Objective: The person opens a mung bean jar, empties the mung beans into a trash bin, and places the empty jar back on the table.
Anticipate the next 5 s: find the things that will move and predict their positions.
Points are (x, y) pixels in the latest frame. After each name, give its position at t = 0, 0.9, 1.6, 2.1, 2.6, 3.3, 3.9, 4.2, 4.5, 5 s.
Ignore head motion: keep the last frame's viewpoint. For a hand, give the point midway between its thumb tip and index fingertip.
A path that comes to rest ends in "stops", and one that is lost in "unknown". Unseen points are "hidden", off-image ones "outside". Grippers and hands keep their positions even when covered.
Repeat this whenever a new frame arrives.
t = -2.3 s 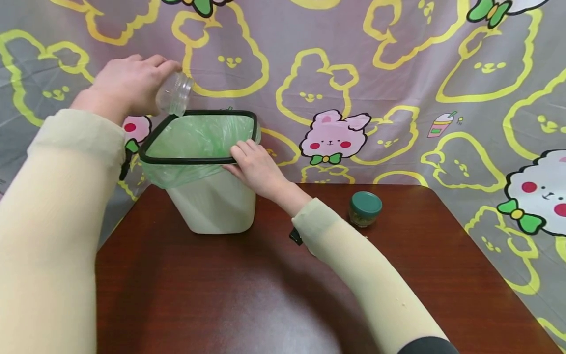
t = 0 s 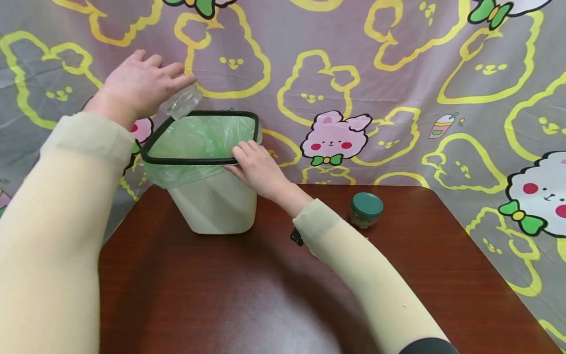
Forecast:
empty clear plastic jar: (178, 97) (180, 109) (181, 97) (178, 91) (165, 77) (147, 64) (136, 105) (134, 132) (141, 148) (174, 169)
left hand: (171, 87) (173, 98) (173, 86) (171, 85) (161, 80) (153, 72) (149, 107) (144, 127) (152, 144) (182, 167)
right hand: (232, 165) (231, 165) (231, 165) (232, 164) (231, 163) (232, 163) (232, 163) (231, 162) (228, 158) (257, 164)

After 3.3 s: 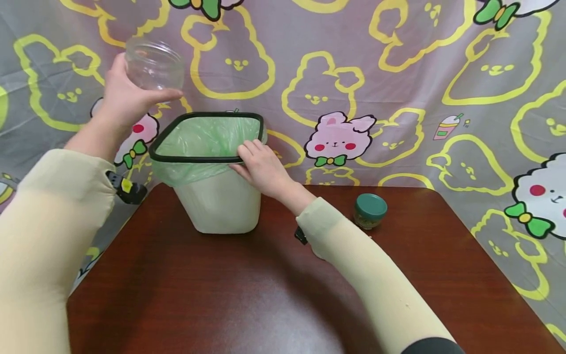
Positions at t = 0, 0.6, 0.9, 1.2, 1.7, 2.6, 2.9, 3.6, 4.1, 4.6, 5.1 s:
empty clear plastic jar: (155, 66) (144, 106) (141, 132) (149, 148) (180, 168) (264, 201) (283, 212) (297, 211) (304, 206) stops
left hand: (160, 73) (156, 107) (151, 127) (158, 144) (188, 166) (270, 203) (287, 213) (300, 212) (305, 209) stops
right hand: (237, 163) (237, 163) (236, 163) (233, 159) (262, 165) (322, 201) (336, 209) (342, 220) (342, 224) (345, 227) (344, 229)

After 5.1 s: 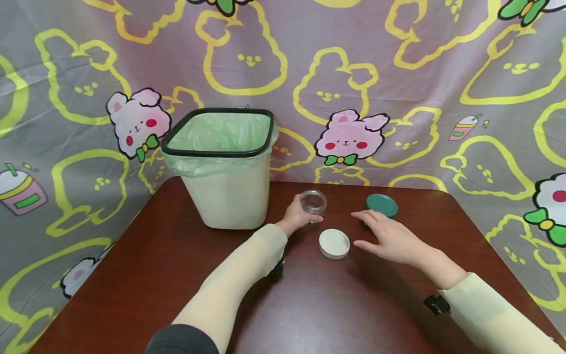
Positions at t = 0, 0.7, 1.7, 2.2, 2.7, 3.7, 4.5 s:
clear jar of mung beans: (378, 216) (378, 216) (375, 216) (375, 216) (376, 216) (362, 213) (332, 213)
dark green jar lid: (382, 205) (382, 205) (378, 205) (379, 205) (380, 205) (369, 203) (337, 202)
left hand: (313, 206) (311, 197) (292, 208) (290, 218) (289, 224) (297, 223) (309, 214)
right hand: (353, 229) (363, 218) (381, 205) (381, 208) (382, 206) (369, 203) (337, 204)

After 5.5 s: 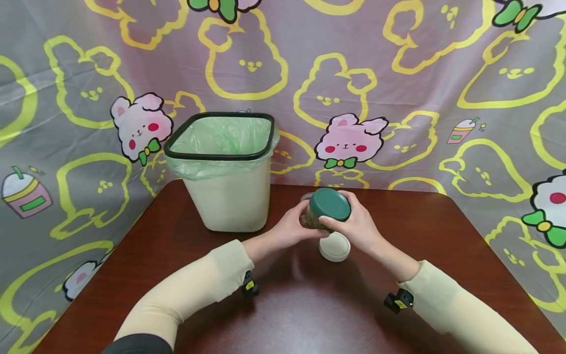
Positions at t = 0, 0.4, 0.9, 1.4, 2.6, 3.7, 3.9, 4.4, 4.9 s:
clear jar of mung beans: (320, 215) (318, 214) (314, 217) (316, 219) (312, 218) (311, 219) (311, 219) (310, 221) (310, 224)
dark green jar lid: (331, 205) (326, 204) (321, 208) (325, 210) (321, 207) (319, 208) stops
left hand: (324, 217) (320, 219) (319, 220) (323, 224) (320, 223) (319, 224) (318, 223) (319, 226) (319, 229)

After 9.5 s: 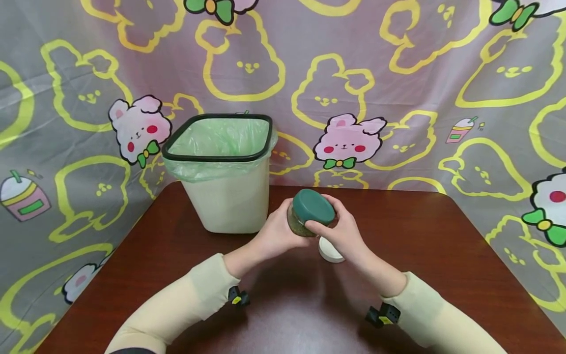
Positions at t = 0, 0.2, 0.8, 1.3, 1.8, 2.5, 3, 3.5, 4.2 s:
clear jar of mung beans: (305, 218) (306, 221) (307, 226) (297, 222) (288, 221) (289, 224) (285, 223) (279, 220) (262, 209)
dark green jar lid: (314, 206) (314, 210) (324, 206) (346, 203) (361, 213) (363, 229) stops
left hand: (309, 221) (314, 224) (315, 232) (303, 228) (295, 227) (294, 230) (291, 229) (284, 226) (268, 216)
right hand: (314, 209) (312, 210) (324, 206) (346, 205) (362, 215) (365, 231) (365, 233) (354, 213) (311, 180)

